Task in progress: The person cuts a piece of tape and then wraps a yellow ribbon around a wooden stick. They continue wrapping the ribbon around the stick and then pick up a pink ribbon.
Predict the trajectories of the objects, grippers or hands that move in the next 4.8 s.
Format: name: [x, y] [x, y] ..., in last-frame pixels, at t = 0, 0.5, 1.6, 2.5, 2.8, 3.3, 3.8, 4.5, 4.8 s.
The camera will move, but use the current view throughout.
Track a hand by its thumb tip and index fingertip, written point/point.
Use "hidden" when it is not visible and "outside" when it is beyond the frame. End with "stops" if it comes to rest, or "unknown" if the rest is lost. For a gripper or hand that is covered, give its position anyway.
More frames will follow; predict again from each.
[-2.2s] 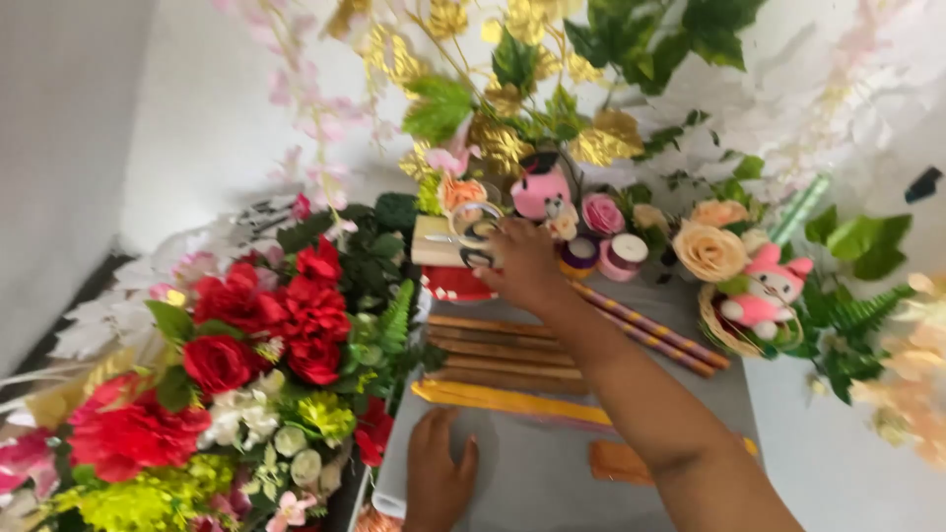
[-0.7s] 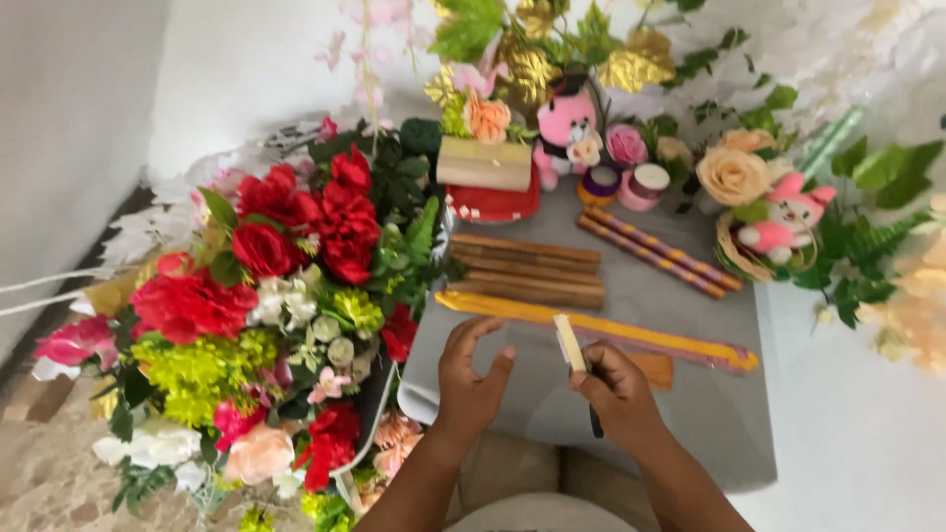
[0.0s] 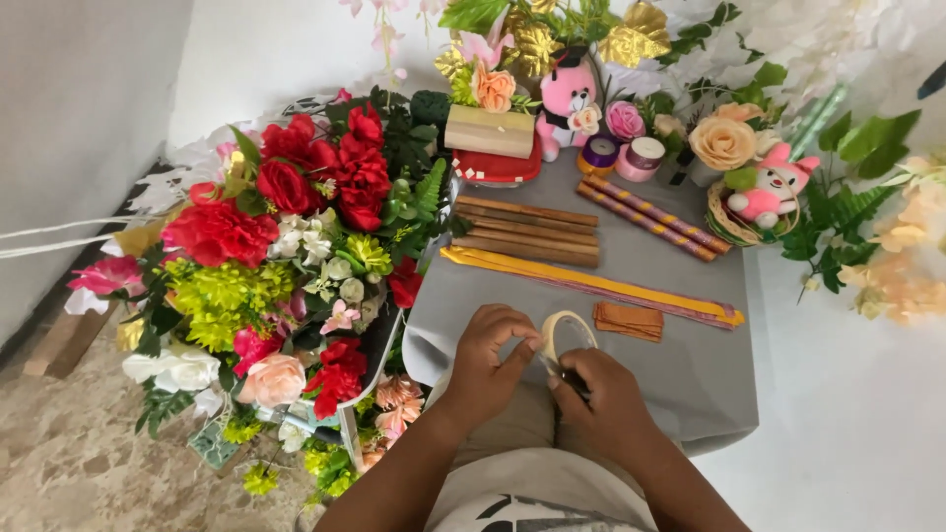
roll of masking tape: [568, 338] [559, 327] [530, 322] [544, 316] [542, 318] [545, 317] [542, 323] stops
black-handled scissors: [572, 383] [554, 348] [540, 361] [538, 344] [538, 348] [533, 335] [548, 324] [507, 299] [474, 301]
left hand: [538, 340]/[540, 342] [496, 313]/[499, 314] [460, 311]/[461, 308] [447, 313]/[445, 305] [445, 316]/[440, 306] [439, 318]/[437, 313] [433, 314]/[432, 307] stops
right hand: [556, 382]/[561, 378] [536, 347]/[546, 336] [534, 362]/[539, 358] [530, 351]/[540, 336] [530, 350]/[544, 345] [519, 338]/[537, 339] [561, 334]/[559, 314] [527, 311]/[509, 293] [490, 306]/[481, 294]

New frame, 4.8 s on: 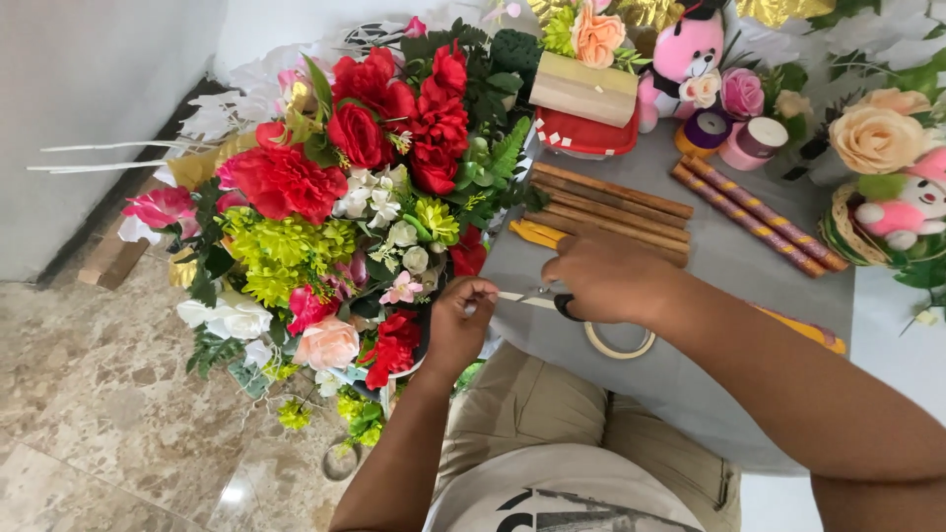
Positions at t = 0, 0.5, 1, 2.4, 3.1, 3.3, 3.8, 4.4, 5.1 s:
black-handled scissors: [550, 297] [519, 294] [517, 293] [521, 296] [529, 291] [525, 290] [526, 293] stops
left hand: [491, 298]/[496, 294] [494, 298]/[499, 295] [494, 298]/[500, 296] [514, 303]/[493, 273] [504, 298]/[475, 254] [504, 297]/[473, 254] [504, 298]/[474, 254] [509, 305]/[476, 252] [505, 301]/[467, 249]
right hand: [565, 304]/[555, 289] [524, 279]/[532, 283] [521, 277]/[530, 283] [538, 302]/[539, 295] [546, 281]/[547, 279] [543, 278]/[543, 278] [545, 284]/[549, 286] [543, 296]/[554, 292] [544, 305]/[533, 291]

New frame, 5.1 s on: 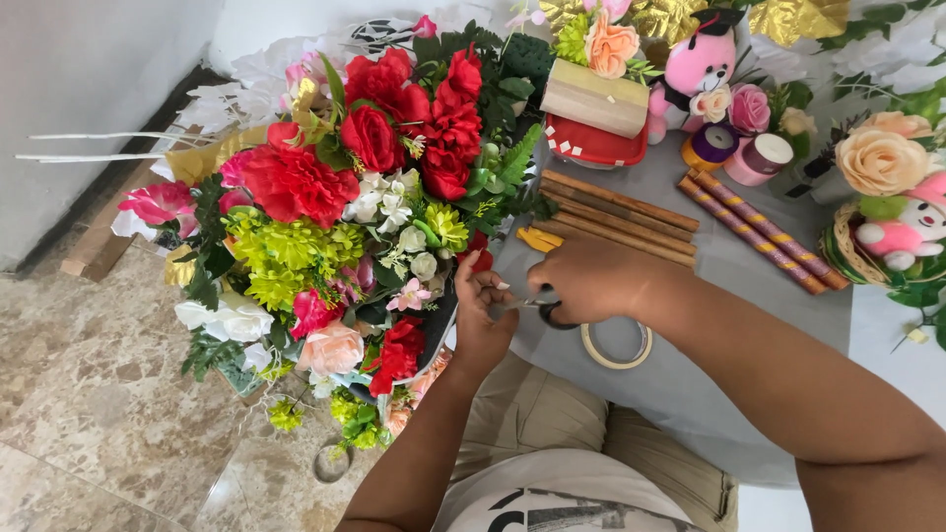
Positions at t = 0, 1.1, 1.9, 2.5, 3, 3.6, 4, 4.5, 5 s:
roll of masking tape: [616, 338] [616, 338] [601, 334] [605, 182] [601, 97] [609, 93] [606, 93] [619, 87] [619, 87]
black-handled scissors: [538, 304] [534, 299] [596, 311] [627, 151] [624, 72] [620, 64] [611, 79] [627, 80] [627, 80]
left hand: [509, 307]/[473, 253] [510, 301]/[470, 251] [508, 268]/[478, 231] [508, 263]/[485, 235] [511, 268]/[491, 239] [509, 269]/[489, 241] [507, 268]/[488, 242] [541, 204]/[526, 176] [567, 187]/[541, 162]
right hand: [552, 313]/[541, 298] [554, 299]/[550, 293] [611, 330]/[595, 298] [635, 164]/[621, 152] [626, 87]/[644, 52] [628, 81]/[625, 55] [620, 95]/[617, 90] [587, 169]/[576, 172] [597, 183]/[593, 181]

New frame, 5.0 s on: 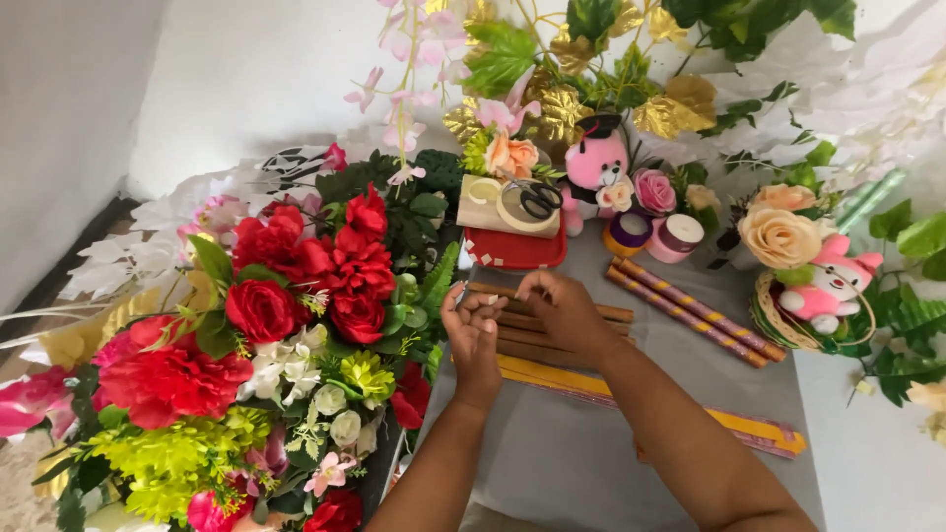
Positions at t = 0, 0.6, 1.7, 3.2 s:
left hand: [488, 317]/[462, 286] [486, 318]/[464, 288] [498, 328]/[472, 290] [502, 326]/[483, 298]
right hand: [523, 298]/[519, 295] [515, 265]/[518, 263] [533, 262]/[534, 257] [528, 263]/[520, 241]

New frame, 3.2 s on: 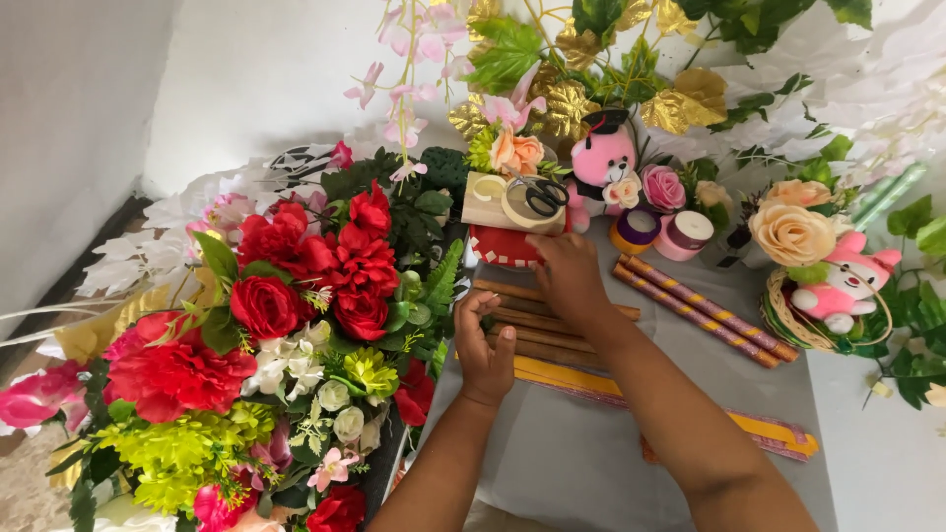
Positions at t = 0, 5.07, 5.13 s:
right hand: [535, 262]/[528, 241] [735, 461]/[737, 446] [720, 444]/[722, 427]

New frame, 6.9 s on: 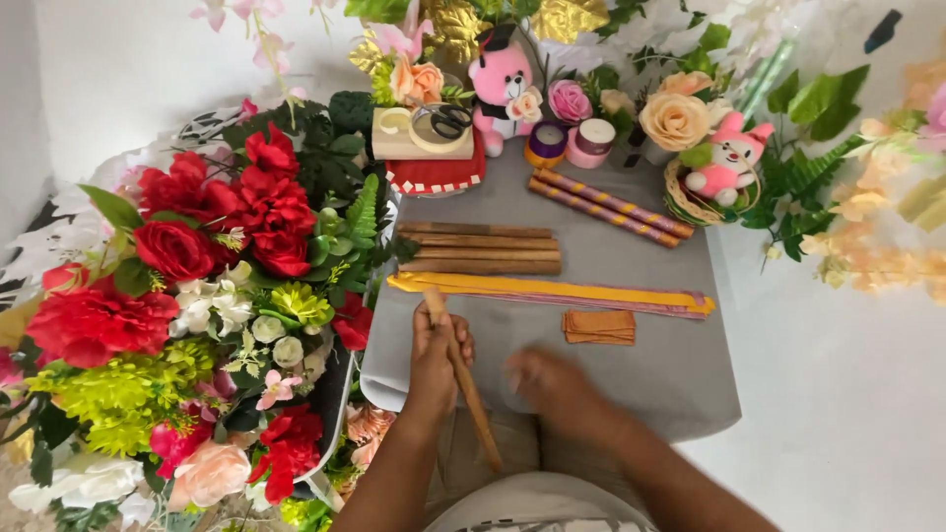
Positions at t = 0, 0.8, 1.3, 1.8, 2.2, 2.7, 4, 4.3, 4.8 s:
wooden stick: [464, 378] [458, 383] [465, 385] [435, 395] [510, 403] [534, 423] [475, 429] [481, 390] [472, 384]
yellow ribbon: [554, 290] [562, 289] [576, 299] [574, 383] [595, 484] [594, 486] [585, 423] [573, 399] [552, 375]
left hand: [443, 316]/[447, 304] [446, 317]/[450, 311] [466, 315]/[460, 313] [454, 337]/[436, 339] [545, 393]/[523, 410] [555, 411]/[554, 429] [509, 332]/[527, 332] [485, 297]/[496, 306] [488, 303]/[496, 314]
right hand: [521, 377]/[511, 363] [459, 282]/[462, 281] [490, 310]/[492, 305] [699, 437]/[695, 449] [670, 454]/[650, 429] [562, 404]/[560, 403] [518, 329]/[517, 324] [502, 245]/[501, 238] [482, 177]/[478, 171]

